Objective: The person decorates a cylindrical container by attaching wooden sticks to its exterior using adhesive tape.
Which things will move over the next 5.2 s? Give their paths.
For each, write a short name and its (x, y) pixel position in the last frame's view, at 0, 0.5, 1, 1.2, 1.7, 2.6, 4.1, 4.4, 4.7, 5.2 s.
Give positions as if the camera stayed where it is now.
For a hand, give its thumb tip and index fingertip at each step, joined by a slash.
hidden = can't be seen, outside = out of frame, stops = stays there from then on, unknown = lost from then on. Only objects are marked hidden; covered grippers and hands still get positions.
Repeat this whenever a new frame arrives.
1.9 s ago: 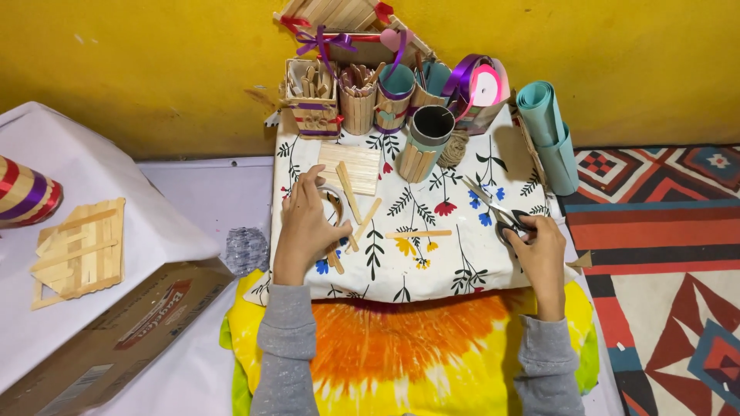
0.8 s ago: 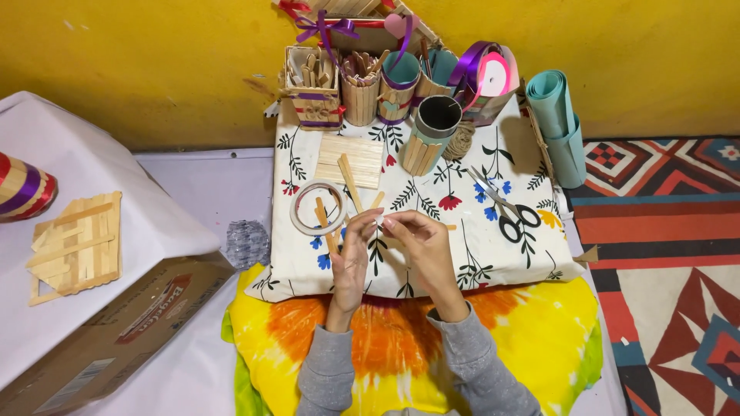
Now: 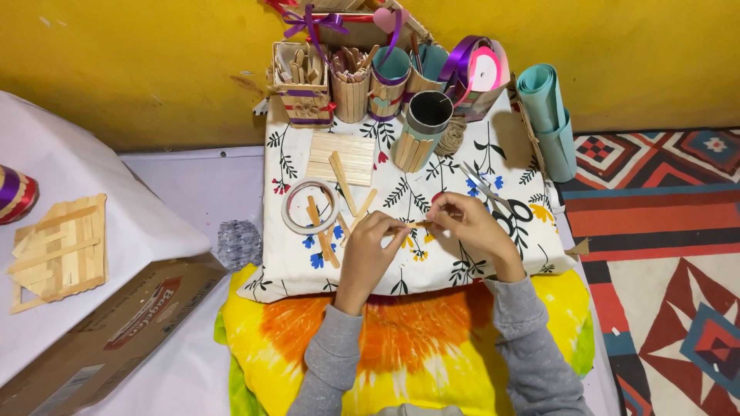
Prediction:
wooden craft stick: (413, 225) (413, 225) (413, 225) (413, 225) (413, 225) (412, 224) (447, 186) (444, 190) (443, 201) (427, 213)
left hand: (407, 231)/(404, 229) (402, 230)/(402, 224) (401, 230)/(400, 224) (401, 229)/(401, 223) (411, 224)/(400, 223) (402, 228)/(402, 224) (418, 214)/(427, 215) (419, 215)/(428, 215) (426, 210)/(426, 209) (411, 198)/(420, 201)
right hand: (432, 217)/(428, 216) (423, 222)/(425, 227) (422, 224)/(423, 228) (421, 224)/(424, 227) (421, 222)/(423, 225) (423, 225)/(429, 214) (424, 203)/(451, 168) (427, 202)/(451, 168) (435, 200)/(444, 170) (414, 225)/(421, 185)

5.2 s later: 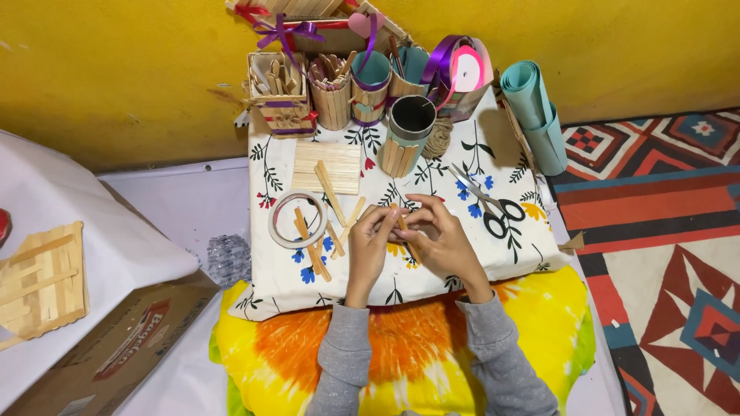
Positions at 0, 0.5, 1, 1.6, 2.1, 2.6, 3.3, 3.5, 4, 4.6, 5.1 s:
right hand: (401, 238)/(405, 197) (403, 236)/(407, 228) (406, 232)/(406, 228) (406, 234)/(406, 229) (405, 231)/(406, 229) (405, 232)/(405, 229) (411, 232)/(412, 235) (407, 232)/(408, 232) stops

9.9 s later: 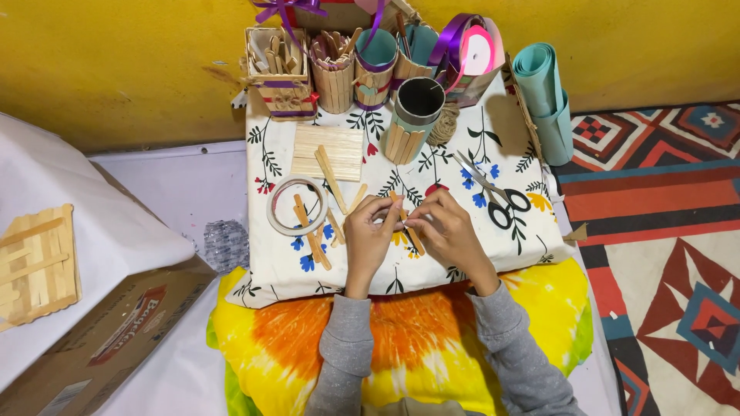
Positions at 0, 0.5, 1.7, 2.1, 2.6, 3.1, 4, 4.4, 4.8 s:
wooden craft stick: (408, 223) (407, 223) (408, 224) (410, 225) (409, 219) (408, 218) (408, 217) (429, 191) (431, 187)
left hand: (400, 203)/(401, 201) (401, 203)/(401, 200) (402, 204)/(404, 201) (403, 205)/(405, 202) (397, 202)/(400, 200) (395, 199)/(397, 201) (387, 200)/(390, 203) (403, 196)/(406, 212) (420, 145)/(392, 107)
right hand: (410, 222)/(411, 219) (410, 222)/(413, 219) (425, 226)/(422, 231) (457, 185)/(455, 189) (507, 175)/(504, 171) (455, 192)/(462, 179) (414, 251)/(417, 229) (458, 179)/(445, 180) (448, 145)/(430, 162)

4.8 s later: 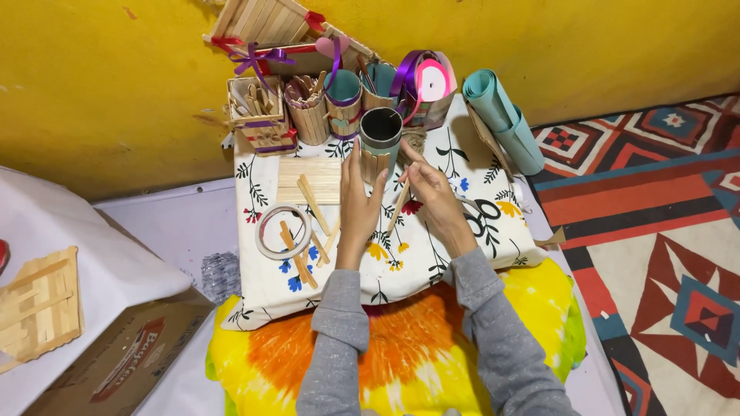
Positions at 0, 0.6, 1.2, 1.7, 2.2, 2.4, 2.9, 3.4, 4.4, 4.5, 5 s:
wooden craft stick: (399, 206) (422, 258) (416, 240) (367, 233) (381, 209) (387, 209) (399, 217) (414, 211) (394, 236) stops
teal cylindrical container partly covered with sticks: (379, 147) (387, 215) (383, 230) (377, 232) (370, 228) (368, 228) (369, 229) (380, 229) (386, 232) stops
left hand: (384, 169)/(356, 138) (400, 215)/(358, 195) (390, 242)/(382, 219) (390, 241)/(395, 234) (399, 246)/(398, 243) (399, 249)/(397, 247) (403, 254)/(401, 254) (407, 255)/(394, 233) (403, 278)/(372, 224) stops
right hand: (409, 167)/(397, 184) (423, 212)/(415, 229) (418, 201)/(409, 201) (393, 238)/(403, 233) (402, 234)/(405, 228) (406, 235)/(408, 229) (418, 214)/(410, 199) (411, 190)/(412, 168) (388, 215)/(390, 196) stops

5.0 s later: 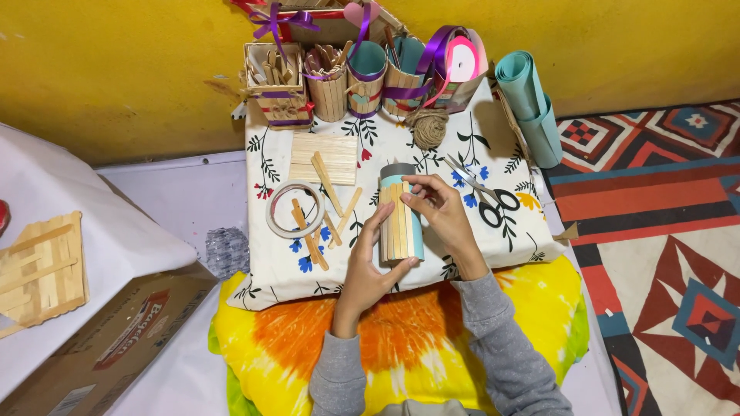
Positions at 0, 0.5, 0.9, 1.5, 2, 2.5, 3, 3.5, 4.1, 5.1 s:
left hand: (416, 260)/(388, 206) (418, 259)/(388, 205) (417, 259)/(387, 205) (416, 258)/(386, 205) (416, 258)/(386, 204) (417, 258)/(387, 205) (418, 259)/(392, 207) (419, 256)/(411, 225) (418, 257)/(391, 210) (417, 261)/(382, 210)
right hand: (401, 197)/(405, 179) (401, 196)/(405, 180) (401, 196)/(405, 177) (403, 195)/(407, 175) (402, 194)/(406, 174) (401, 193)/(405, 175) (405, 192)/(407, 176) (404, 193)/(413, 172) (406, 248)/(429, 213) (397, 204)/(401, 200)

